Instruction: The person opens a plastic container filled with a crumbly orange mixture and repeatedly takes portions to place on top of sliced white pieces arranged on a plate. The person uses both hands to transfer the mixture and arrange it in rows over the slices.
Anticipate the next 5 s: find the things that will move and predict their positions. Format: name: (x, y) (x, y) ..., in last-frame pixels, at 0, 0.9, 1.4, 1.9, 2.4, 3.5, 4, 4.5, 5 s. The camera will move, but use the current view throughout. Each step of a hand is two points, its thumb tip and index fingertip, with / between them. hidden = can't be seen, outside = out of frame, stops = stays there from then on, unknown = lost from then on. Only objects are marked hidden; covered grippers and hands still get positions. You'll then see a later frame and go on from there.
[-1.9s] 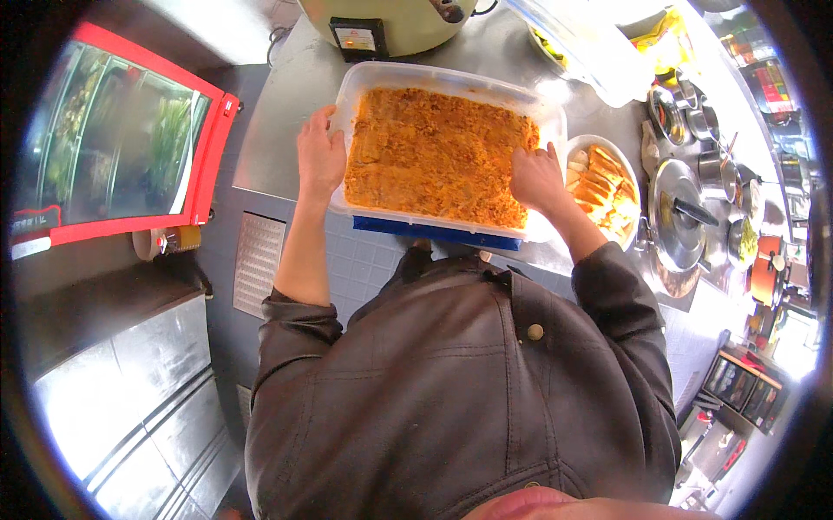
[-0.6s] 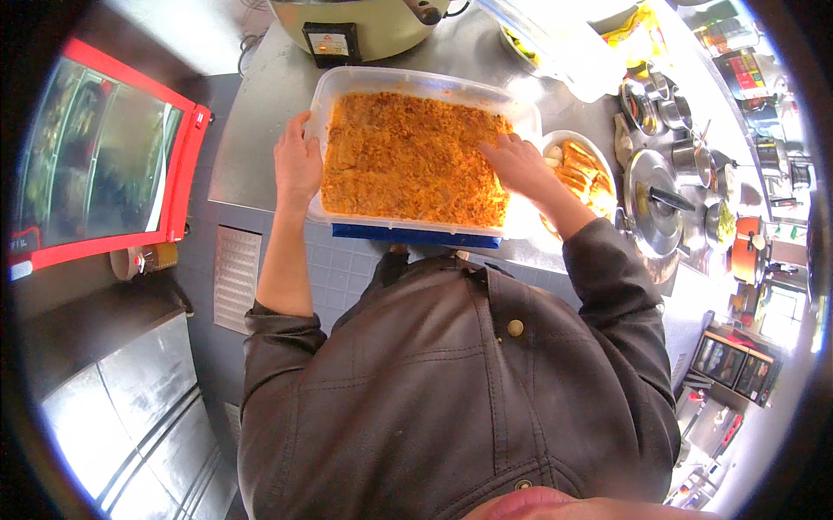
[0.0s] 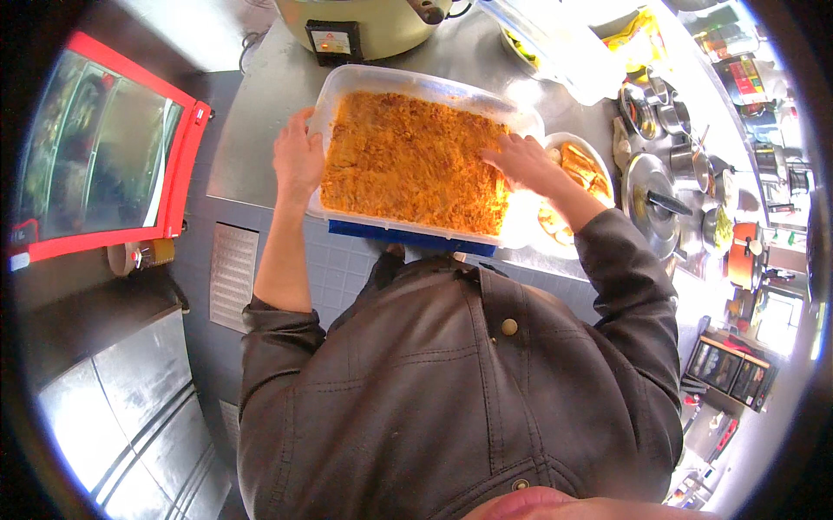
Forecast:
orange-coated meat slice: hidden hidden hidden hidden hidden (473, 139) (483, 132) (565, 178) (604, 202)
orange-coated meat piece: hidden hidden hidden hidden (492, 195) (447, 162) stops
left hand: (313, 138)/(307, 111) (314, 133)/(310, 109) (315, 130)/(313, 105) (317, 129)/(313, 105) (317, 132)/(315, 107) (439, 186)/(440, 170) (439, 172)/(435, 151) (544, 181)/(546, 171) (591, 192)/(588, 188)
right hand: (505, 172)/(485, 156) (505, 189)/(478, 173) (507, 193)/(476, 177) (505, 197)/(487, 183) (521, 199)/(507, 178) (477, 186)/(476, 175) (492, 143)/(499, 144) (557, 190)/(544, 189) (605, 219)/(590, 210)

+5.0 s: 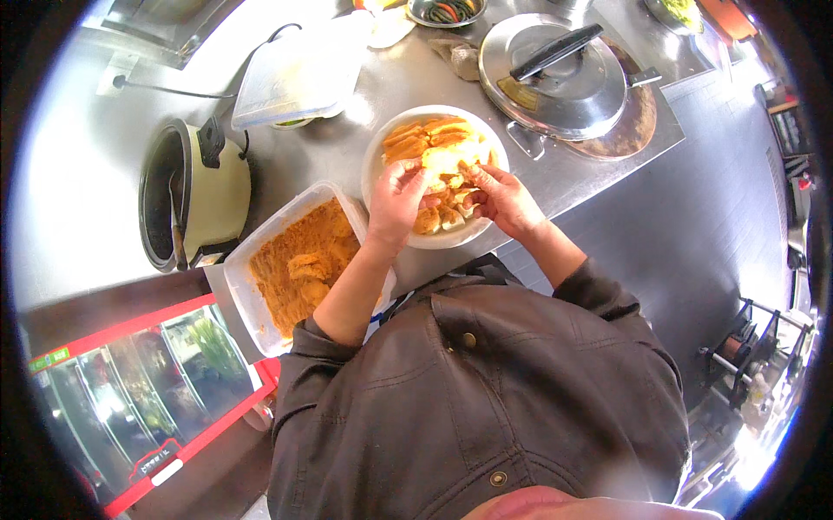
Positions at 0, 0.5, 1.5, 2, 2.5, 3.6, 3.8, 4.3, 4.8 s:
orange-coated meat slice: (445, 162) (456, 162) (461, 183) (455, 164) (448, 162) stops
orange-coated meat slice: hidden hidden hidden hidden hidden (303, 262) (304, 263) (305, 241) (435, 160)
left hand: (423, 171)/(426, 163) (435, 164)/(437, 158) (445, 196)/(442, 189) (440, 188)/(442, 180) (394, 212)/(388, 188) (293, 265)/(297, 262) (295, 273)/(297, 269) (292, 278)/(290, 265) (286, 275)/(283, 261)
right hand: (473, 170)/(459, 172) (468, 173)/(460, 170) (475, 188)/(474, 187) (472, 165)/(478, 160) (480, 162)/(490, 157) (319, 280)/(313, 257) (320, 283)/(315, 262) (324, 246)/(323, 246) (462, 167)/(452, 159)

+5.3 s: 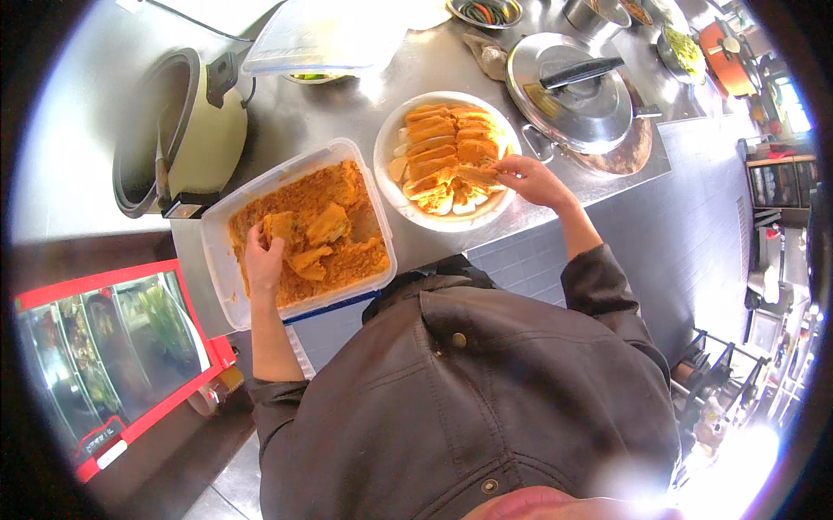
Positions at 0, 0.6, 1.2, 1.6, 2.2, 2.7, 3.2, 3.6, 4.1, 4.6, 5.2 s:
orange-coated meat slice: hidden hidden (306, 212) (305, 213) (364, 175) (505, 179) (479, 185) (476, 179) stops
orange-coated meat slice: hidden hidden hidden hidden (286, 225) (285, 214) (290, 209) (286, 211) (322, 207) (321, 415) (291, 268)
orange-coated meat piece: (282, 230) (279, 232) (288, 221) (286, 225) (272, 233) (271, 220) (276, 214) (272, 216) (300, 210) (323, 398) (264, 269)
left hand: (277, 236)/(264, 219) (275, 238)/(261, 225) (289, 227)/(291, 213) (299, 231)/(298, 216) (282, 238)/(278, 220) (278, 226)/(275, 211) (281, 222)/(276, 208) (277, 224)/(273, 211) (305, 222)/(310, 203) (276, 436)/(312, 363) (263, 319)/(279, 258)
right hand: (498, 175)/(493, 167) (493, 165)/(495, 157) (329, 245)/(320, 219) (326, 237)/(328, 226) (393, 166)/(382, 166) (526, 165)/(515, 165) (503, 177)/(505, 170) (491, 190)/(490, 181) (386, 191)/(381, 180) (418, 190)/(411, 184) (413, 193)/(408, 188)

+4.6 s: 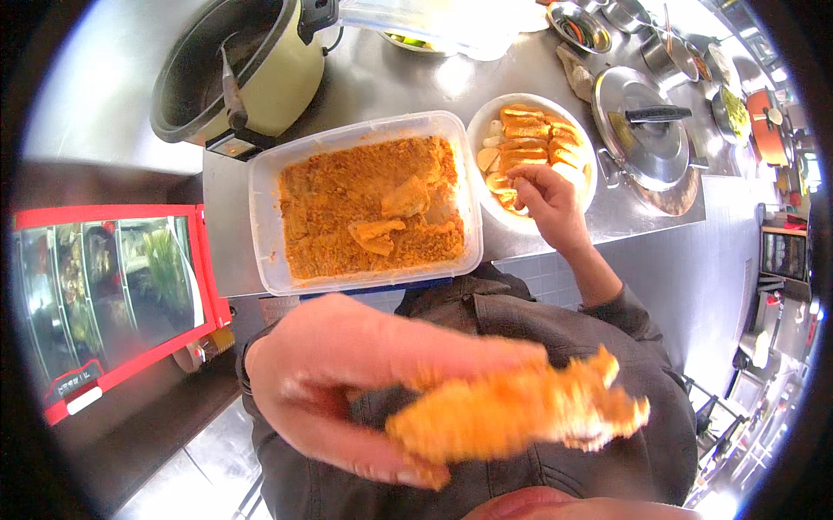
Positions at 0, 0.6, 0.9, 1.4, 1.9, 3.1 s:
orange-coated meat slice: (514, 409) (438, 233) (415, 192) (518, 175) (546, 205) (546, 206)
orange-coated meat piece: (501, 390) (396, 227) (394, 190) (366, 190) stops
left hand: (426, 445)/(504, 348) (389, 289)/(414, 218) (393, 200)/(401, 189) (359, 193)/(353, 177) (527, 216)/(534, 197) (527, 210)/(537, 190)
right hand: (518, 183)/(510, 176) (514, 186)/(506, 180) (422, 231)/(428, 186) (534, 192)/(529, 180) (554, 210)/(552, 198) (552, 214)/(563, 213)

